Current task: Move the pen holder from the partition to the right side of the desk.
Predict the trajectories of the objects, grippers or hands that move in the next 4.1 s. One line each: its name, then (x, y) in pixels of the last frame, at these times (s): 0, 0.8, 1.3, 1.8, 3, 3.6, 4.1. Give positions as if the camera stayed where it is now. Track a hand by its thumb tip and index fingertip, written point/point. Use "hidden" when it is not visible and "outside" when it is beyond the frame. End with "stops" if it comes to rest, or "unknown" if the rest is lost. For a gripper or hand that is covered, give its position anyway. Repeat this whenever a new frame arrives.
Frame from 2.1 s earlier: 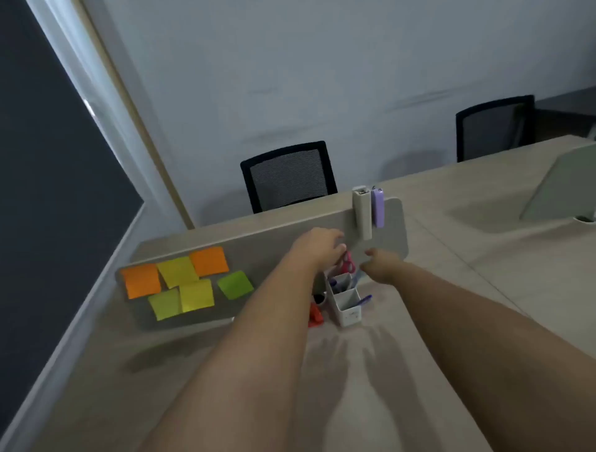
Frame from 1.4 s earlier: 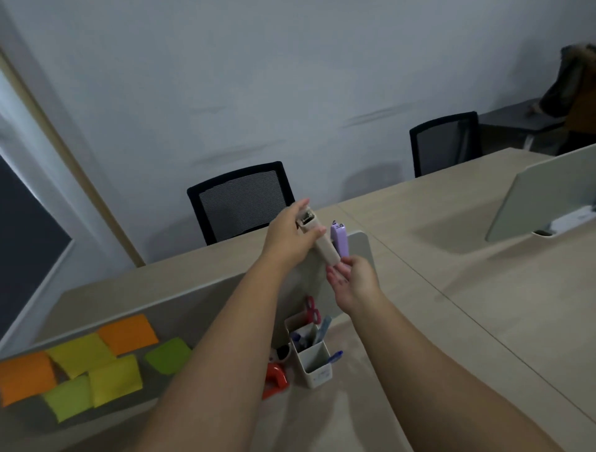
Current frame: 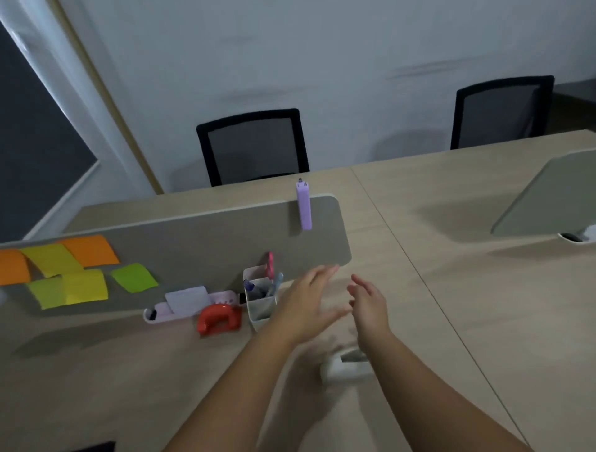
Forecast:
purple stapler: (304, 205) (318, 181) (363, 367) (359, 409) hidden (357, 410) (357, 410)
white pen holder with scissors and pens: (261, 296) (261, 296) (261, 296) (261, 296) (266, 300) (391, 315) (416, 354)
left hand: (350, 308)/(335, 262) (316, 185)/(313, 154) (355, 390)/(354, 360) (346, 433)/(351, 408) (258, 322)/(261, 306) (387, 354)/(380, 326) (420, 397)/(407, 366)
right hand: (354, 290)/(349, 277) (336, 198)/(337, 183) (391, 372)/(387, 358) (384, 422)/(383, 408) (280, 314)/(272, 311) (417, 346)/(406, 329) (453, 401)/(434, 374)

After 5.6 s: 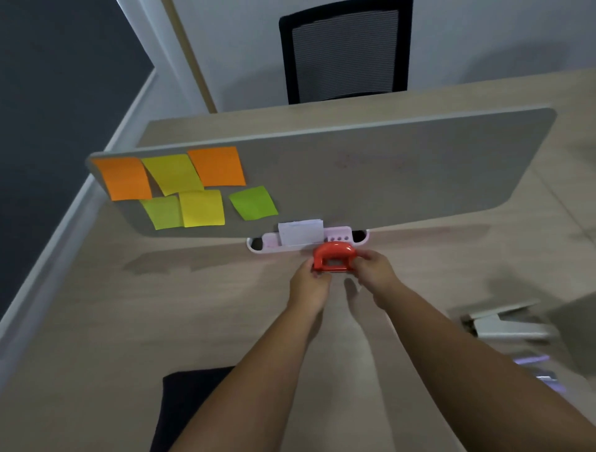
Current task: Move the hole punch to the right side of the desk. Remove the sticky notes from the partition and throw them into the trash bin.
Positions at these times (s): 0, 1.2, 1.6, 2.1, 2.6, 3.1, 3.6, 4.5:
red hole punch: (334, 257) (425, 298) stops
white note paper: (301, 232) (301, 232) (301, 232) (298, 234) (380, 324) (426, 368) (420, 357) (420, 357)
left hand: (325, 280)/(330, 259) (320, 266)/(309, 251) (285, 239)/(283, 236) (280, 239)/(278, 236) (358, 326)/(356, 327) (408, 369)/(408, 372) (360, 334)/(364, 329) (199, 218)/(189, 229)
right hand: (355, 266)/(341, 257) (371, 255)/(365, 244) (324, 238)/(321, 232) (319, 231)/(319, 229) (406, 318)/(407, 317) (461, 375)/(458, 377) (402, 329)/(396, 324) (259, 215)/(265, 222)

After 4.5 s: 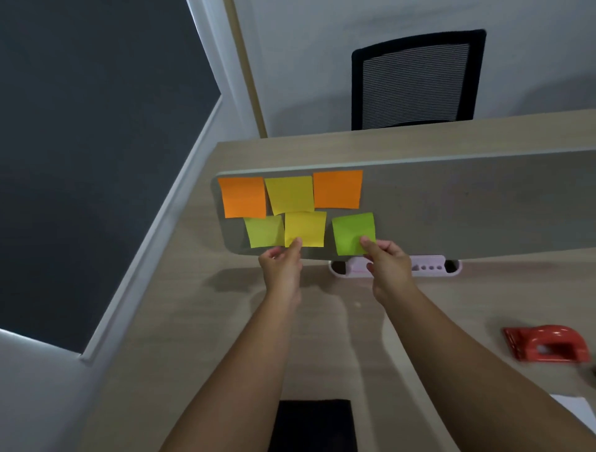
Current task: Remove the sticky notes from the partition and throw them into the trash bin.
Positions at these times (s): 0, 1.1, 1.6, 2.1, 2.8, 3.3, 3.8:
green sticky note: (354, 234) (343, 202) (338, 221) (305, 205) (289, 285) (299, 340) outside
yellow sticky note: (304, 228) (268, 254) (246, 214) (242, 223) (241, 301) (284, 411) hidden
pale yellow-green sticky note: (264, 231) (256, 235) (232, 196) (231, 200) (233, 288) (267, 403) hidden
orange sticky note: (337, 189) (337, 189) (326, 197) (285, 187) (260, 282) hidden hidden
dark yellow sticky note: (291, 194) (291, 194) (291, 194) (290, 180) hidden hidden hidden
orange sticky note: (243, 197) (243, 197) (243, 197) (238, 186) (239, 270) (280, 372) outside
left hand: (299, 239)/(288, 250) (258, 248)/(249, 245) (234, 209)/(234, 208) (233, 215)/(214, 211) (243, 299)/(238, 298) (291, 394)/(294, 388) outside
right hand: (362, 239)/(372, 247) (346, 206)/(352, 205) (335, 222)/(340, 214) (303, 208)/(307, 207) (286, 296)/(284, 284) (319, 386)/(312, 372) outside

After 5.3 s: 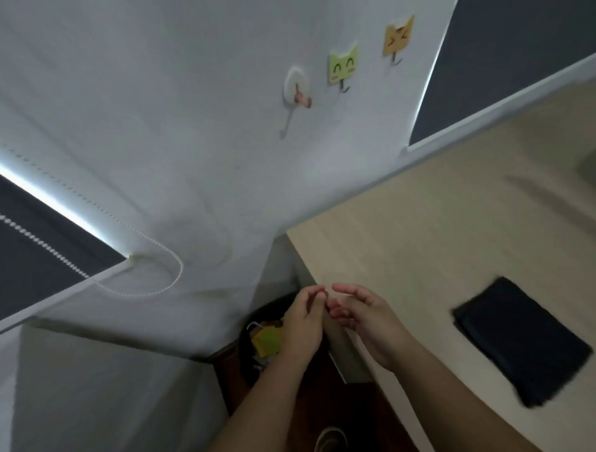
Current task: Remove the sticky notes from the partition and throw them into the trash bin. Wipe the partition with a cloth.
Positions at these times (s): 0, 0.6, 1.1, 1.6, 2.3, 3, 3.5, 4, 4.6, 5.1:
black cloth: (521, 339) (515, 338) (531, 332) outside outside outside outside outside outside outside
left hand: (321, 295)/(327, 290) (514, 335)/(473, 309) (560, 288)/(547, 291) outside outside outside outside outside outside outside
right hand: (339, 300)/(332, 290) (588, 380)/outside outside outside outside outside outside outside outside outside

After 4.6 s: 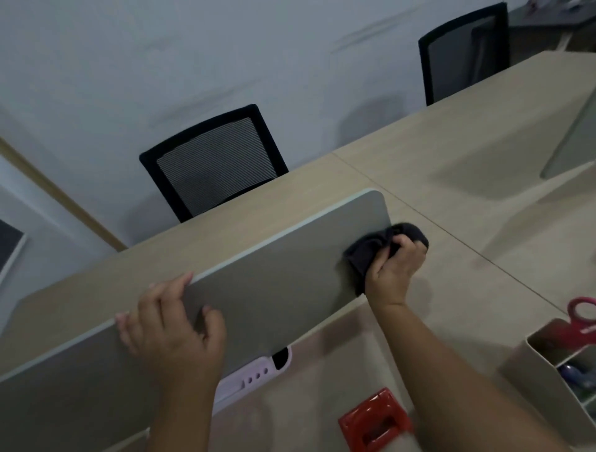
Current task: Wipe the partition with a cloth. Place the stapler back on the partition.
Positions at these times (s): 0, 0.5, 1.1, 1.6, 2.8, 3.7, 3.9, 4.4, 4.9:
purple stapler: hidden hidden hidden (493, 448) (493, 448) outside outside (374, 250) (340, 198)
black cloth: (377, 252) (284, 293) outside outside outside outside stops
left hand: (201, 311)/(182, 279) (213, 316)/(193, 281) outside outside outside outside outside (406, 288)/(388, 244) (349, 183)/(332, 161)
right hand: (388, 245)/(392, 239) (298, 271)/(321, 265) outside/(302, 397) outside outside outside outside (410, 278)/(406, 241) (359, 233)/(355, 214)

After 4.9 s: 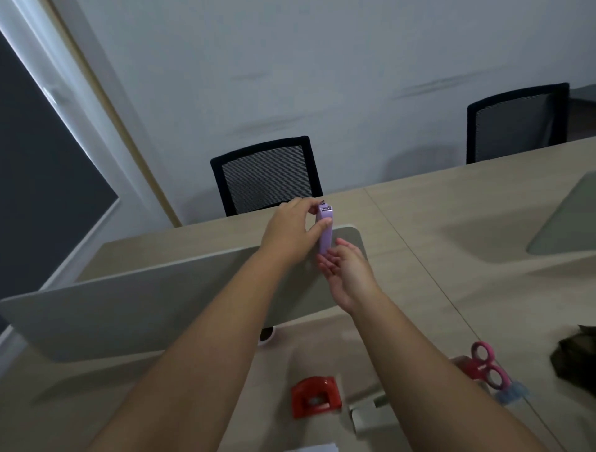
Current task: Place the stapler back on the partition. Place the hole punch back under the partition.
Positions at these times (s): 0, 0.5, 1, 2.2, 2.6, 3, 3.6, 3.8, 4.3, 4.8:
beige stapler: (372, 416) (372, 416) (388, 410) (303, 246) stops
purple stapler: (325, 226) (323, 239) stops
red hole punch: (316, 396) (316, 396) (316, 396) (316, 396) (320, 397) (264, 385) (248, 362) stops
white note paper: (315, 448) (315, 448) (315, 448) (315, 448) (315, 448) (315, 448) (315, 448) outside outside (224, 364)
left hand: (326, 218)/(321, 202) (330, 278)/(321, 252) (375, 427)/(371, 392) (306, 237)/(292, 206) (301, 386)/(292, 359) (250, 413)/(242, 385) (253, 398)/(234, 367) outside/(295, 422) outside (198, 376)/(205, 372)
right hand: (329, 252)/(334, 240) (360, 311)/(363, 298) (395, 428)/(405, 400) (316, 287)/(317, 275) (336, 380)/(339, 374) (277, 385)/(278, 383) (266, 376)/(281, 357) outside/(309, 421) outside/(316, 451) (236, 360)/(234, 361)

